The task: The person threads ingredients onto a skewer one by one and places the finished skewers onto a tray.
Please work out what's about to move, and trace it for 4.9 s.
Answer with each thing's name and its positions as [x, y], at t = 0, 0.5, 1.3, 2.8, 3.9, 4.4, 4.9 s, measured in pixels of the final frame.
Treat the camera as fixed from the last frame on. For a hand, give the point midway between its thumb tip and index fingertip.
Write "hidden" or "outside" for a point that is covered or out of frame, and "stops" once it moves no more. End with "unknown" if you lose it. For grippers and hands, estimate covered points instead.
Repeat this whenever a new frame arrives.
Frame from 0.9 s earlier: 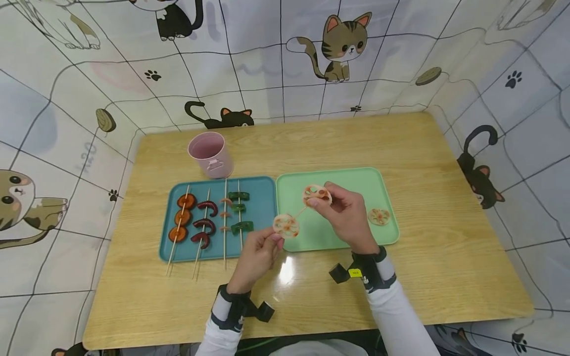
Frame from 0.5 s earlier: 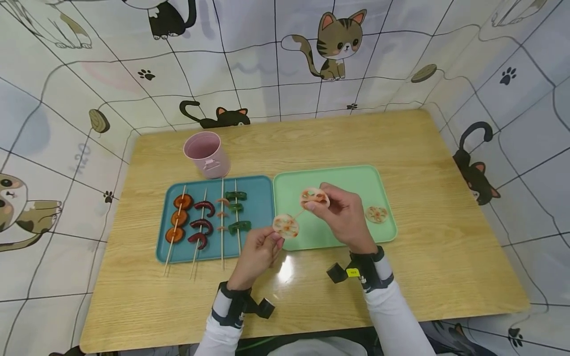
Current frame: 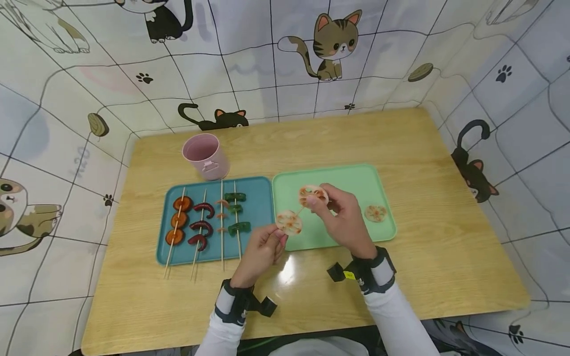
bamboo skewer: [291, 220] [293, 223] [287, 230] [285, 219] [282, 222] [287, 214] [263, 208]
lotus root slice: [289, 222] [291, 226] [287, 231] [283, 221] [281, 222] [287, 215] [262, 210]
lotus root slice: [313, 196] [312, 198] [301, 205] [310, 195] [296, 206] [302, 201] [274, 195]
left hand: [290, 236] [292, 241] [288, 245] [280, 236] [282, 236] [281, 228] [261, 227]
right hand: [312, 200] [314, 205] [301, 213] [312, 203] [301, 215] [306, 207] [350, 194]

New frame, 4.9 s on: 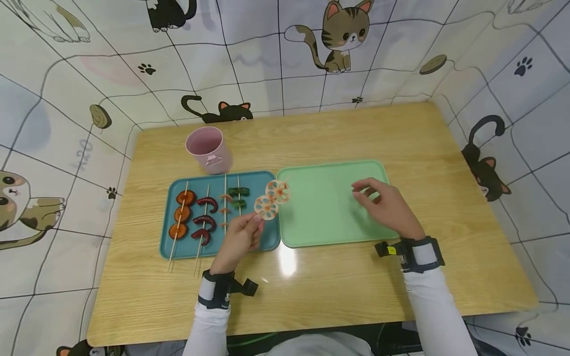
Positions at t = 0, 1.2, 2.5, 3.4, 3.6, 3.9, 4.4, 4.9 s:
bamboo skewer: [267, 205] [263, 208] [287, 215] [285, 216] [285, 217] [287, 217] [289, 218] hidden
lotus root slice: [266, 207] [262, 210] [283, 218] [281, 219] [280, 220] [283, 221] [286, 221] hidden
lotus root slice: [278, 192] [273, 195] [300, 204] [298, 204] [298, 205] [300, 207] [303, 206] hidden
lotus root slice: hidden [371, 207] [324, 180] [319, 182] [318, 186] [318, 190] [319, 190] hidden
left hand: [265, 224] [261, 226] [278, 237] [278, 237] [277, 237] [279, 237] [283, 238] unknown
right hand: [356, 191] [375, 208] [328, 178] [320, 188] [321, 192] [318, 197] [320, 197] unknown

